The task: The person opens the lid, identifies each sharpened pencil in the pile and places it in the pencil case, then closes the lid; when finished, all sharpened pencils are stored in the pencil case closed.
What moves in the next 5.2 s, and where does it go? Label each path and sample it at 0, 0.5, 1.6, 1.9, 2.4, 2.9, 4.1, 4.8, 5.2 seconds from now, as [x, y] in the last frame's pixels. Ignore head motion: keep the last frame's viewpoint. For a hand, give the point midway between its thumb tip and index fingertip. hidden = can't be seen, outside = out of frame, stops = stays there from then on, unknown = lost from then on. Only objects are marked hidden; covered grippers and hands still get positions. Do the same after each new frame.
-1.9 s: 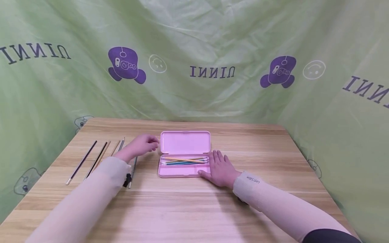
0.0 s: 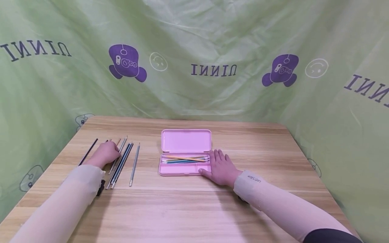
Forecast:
light blue pencil: [118, 155] [117, 149] [147, 136] [165, 138] [184, 146] [185, 151] [185, 161] stops
left hand: [116, 156] [120, 151] [152, 136] [168, 140] [185, 150] [188, 154] [141, 144] [123, 154] unknown

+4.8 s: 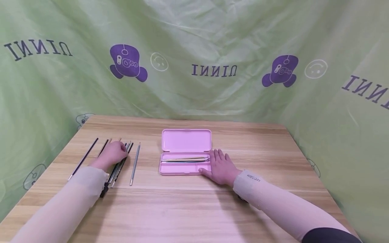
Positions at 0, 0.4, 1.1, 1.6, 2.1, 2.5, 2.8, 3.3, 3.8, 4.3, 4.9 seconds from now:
light blue pencil: [122, 163] hidden hidden [130, 153] [148, 142] [163, 139] [172, 141] [185, 148] [187, 153] [186, 156] [186, 156]

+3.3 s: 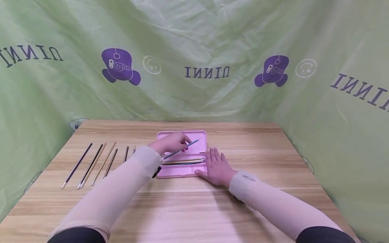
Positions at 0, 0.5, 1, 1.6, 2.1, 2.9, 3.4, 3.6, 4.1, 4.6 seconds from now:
light blue pencil: [181, 150] [183, 155] [181, 158] stops
light blue pencil: [134, 151] [134, 151] [134, 151] [130, 168] [135, 168] [142, 149] [154, 140] [164, 139] [178, 148] [182, 154]
left hand: [188, 146] [190, 155] [174, 146] [130, 156] [135, 162] [144, 143] [157, 133] [169, 133] [184, 147] [186, 154]

